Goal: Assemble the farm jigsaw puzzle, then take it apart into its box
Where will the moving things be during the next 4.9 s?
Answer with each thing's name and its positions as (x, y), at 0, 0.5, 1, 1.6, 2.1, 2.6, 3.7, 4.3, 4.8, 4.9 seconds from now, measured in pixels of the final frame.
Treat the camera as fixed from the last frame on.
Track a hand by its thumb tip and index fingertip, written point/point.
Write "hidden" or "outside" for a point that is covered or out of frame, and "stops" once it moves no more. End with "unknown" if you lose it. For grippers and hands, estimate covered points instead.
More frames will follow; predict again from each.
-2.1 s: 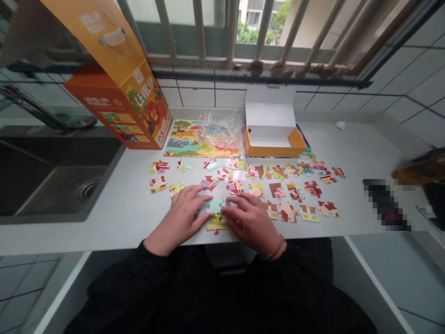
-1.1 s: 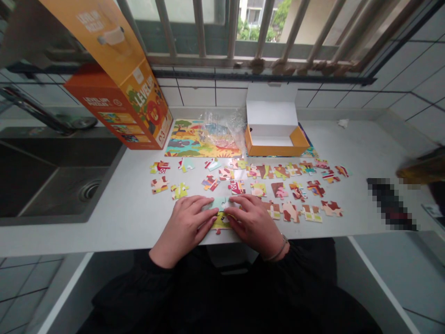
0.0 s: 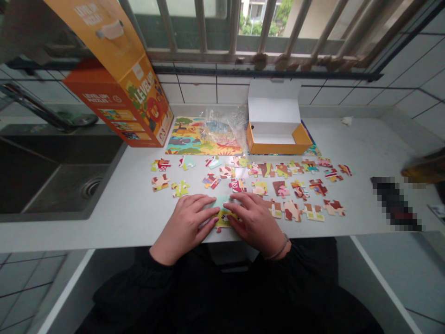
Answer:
joined puzzle section with sheep and tractor: (223, 212) (222, 212) (229, 211) (239, 214) (242, 216) (241, 215) (240, 215) (241, 215) (237, 216) (235, 215)
blue sky puzzle piece with cloud: hidden hidden hidden (188, 204) (190, 206) (212, 209) (218, 206) (220, 205) hidden hidden
brown and cream cow puzzle piece: (293, 211) (293, 211) (293, 211) (300, 209) (312, 215) stops
left hand: (214, 219)/(221, 212) (215, 220)/(218, 203) (220, 228)/(219, 217) (228, 229)/(231, 220) (183, 218)/(186, 206) (207, 219)/(211, 212) (216, 213)/(224, 208) (217, 216)/(226, 210) (227, 219)/(232, 206) (230, 209)/(235, 191)
right hand: (229, 216)/(224, 209) (230, 215)/(225, 208) (235, 218)/(231, 220) (272, 232)/(266, 216) (271, 236)/(265, 224) (239, 237)/(232, 223) (239, 237)/(232, 223) (239, 236)/(232, 223) (241, 228)/(236, 211) (239, 218)/(236, 198)

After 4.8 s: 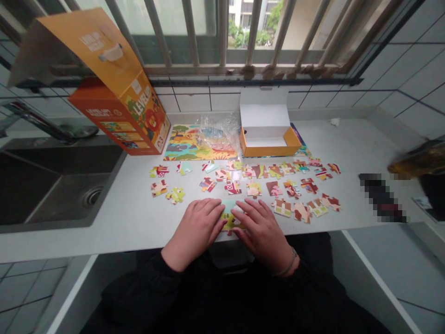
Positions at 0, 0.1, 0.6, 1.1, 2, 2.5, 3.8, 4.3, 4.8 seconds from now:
joined puzzle section with sheep and tractor: (232, 216) (231, 216) (231, 216) (231, 216) (229, 197) (232, 192) (231, 180) stops
blue sky puzzle piece with cloud: hidden hidden hidden (212, 207) (202, 193) (203, 187) (210, 175) stops
green meadow puzzle piece: (175, 195) (175, 195) (175, 195) (157, 201) stops
sky puzzle piece with barn roof: (209, 167) (209, 167) (205, 164) (197, 164) stops
red barn door puzzle piece: (233, 187) (233, 187) (233, 186) (242, 185) hidden hidden (255, 182) stops
left hand: (223, 219)/(227, 207) (225, 210)/(230, 193) (218, 198)/(222, 182) (201, 199)/(198, 182) (231, 210)/(235, 192) (232, 204)/(235, 185) (222, 220)/(227, 205) (222, 220)/(226, 211) (222, 220)/(226, 213)
right hand: (236, 227)/(231, 212) (234, 218)/(231, 199) (232, 204)/(231, 190) (236, 201)/(238, 188) (252, 184)/(247, 176) (226, 177)/(226, 169) (285, 227)/(279, 218) (279, 234)/(273, 225) (283, 233)/(275, 220)

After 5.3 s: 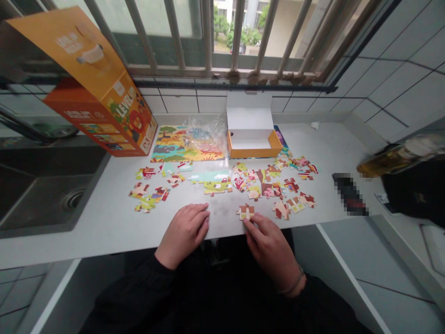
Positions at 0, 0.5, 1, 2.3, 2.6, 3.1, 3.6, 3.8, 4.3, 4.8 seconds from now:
green meadow puzzle piece: (145, 205) (145, 205) (145, 205) (145, 205) (145, 205) (145, 205) (145, 205) (145, 205) (145, 204) (170, 224)
brown and green fence puzzle piece: (246, 212) (254, 207) (257, 205) stops
left hand: (206, 221)/(211, 215) (206, 220)/(211, 215) (206, 219)/(210, 215) (206, 219)/(210, 215) (206, 219)/(210, 215) (206, 219)/(210, 215) (206, 219)/(210, 215) (205, 219)/(209, 217) (178, 213)/(180, 208) (176, 246)/(175, 229)
right hand: (249, 232)/(242, 219) (256, 227)/(252, 216) (255, 223)/(254, 207) (254, 213)/(253, 196) (278, 212)/(280, 194) (307, 205)/(316, 189) (236, 225)/(239, 230) (227, 221)/(234, 229) stops

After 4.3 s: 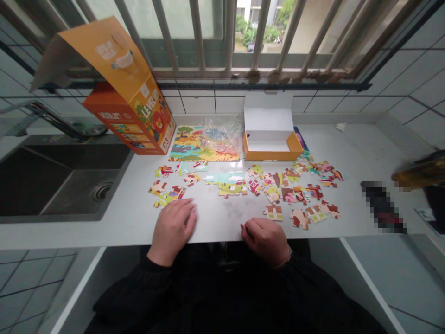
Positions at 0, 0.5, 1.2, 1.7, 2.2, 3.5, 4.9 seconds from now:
green meadow puzzle piece: (163, 200) (186, 222) (231, 223) (230, 221) (209, 196) (215, 189) hidden
left hand: (194, 212)/(196, 208) (191, 244)/(191, 228) (223, 234)/(225, 215) (230, 232)/(226, 216) (209, 202)/(203, 194) (223, 203)/(222, 190) (231, 205)/(228, 186)

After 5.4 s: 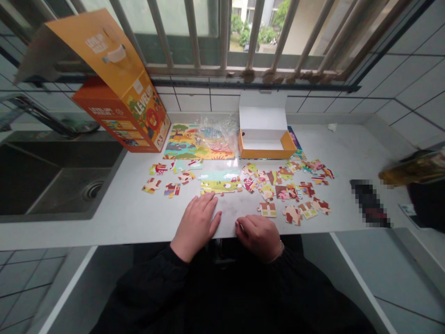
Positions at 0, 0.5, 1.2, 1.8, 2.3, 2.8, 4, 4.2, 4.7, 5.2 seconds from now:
joined puzzle section with sheep and tractor: (228, 182) (227, 192) (228, 197) stops
blue sky puzzle piece with cloud: (207, 176) (206, 188) (206, 192) stops
green meadow puzzle piece: (208, 187) (208, 199) (207, 205) stops
sky puzzle piece with red corner: (179, 166) (179, 166) (179, 166) (179, 166) (179, 166) (177, 166) (192, 196) stops
left hand: (218, 213)/(220, 200) (214, 218)/(214, 219) (215, 214)/(215, 211) (190, 186)/(194, 180) (180, 194)/(184, 192) (174, 172)/(175, 165) (195, 191)/(193, 187) (193, 192)/(191, 189) (191, 194)/(189, 191) (193, 194)/(193, 191)

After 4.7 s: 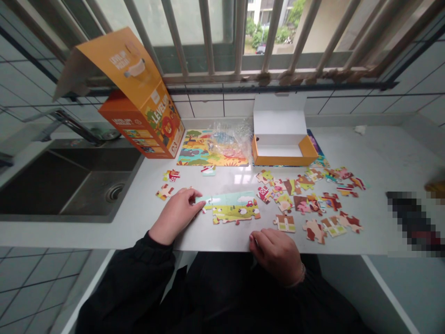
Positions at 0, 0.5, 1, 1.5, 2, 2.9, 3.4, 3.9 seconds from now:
sky puzzle piece with barn roof: (208, 171) (208, 171) (208, 171) (208, 171) (207, 171) (207, 172) (201, 172) (192, 201)
left hand: (204, 202)/(201, 198) (205, 202)/(206, 199) (208, 210)/(213, 206) (208, 199)/(212, 190) (204, 181)/(209, 179) (212, 177)/(200, 175) (201, 171)/(198, 169) (199, 200)/(202, 194)
right hand: (252, 237)/(255, 244) (252, 237)/(255, 244) (252, 238)/(253, 242) (234, 238)/(231, 226) (236, 238)/(232, 228) stops

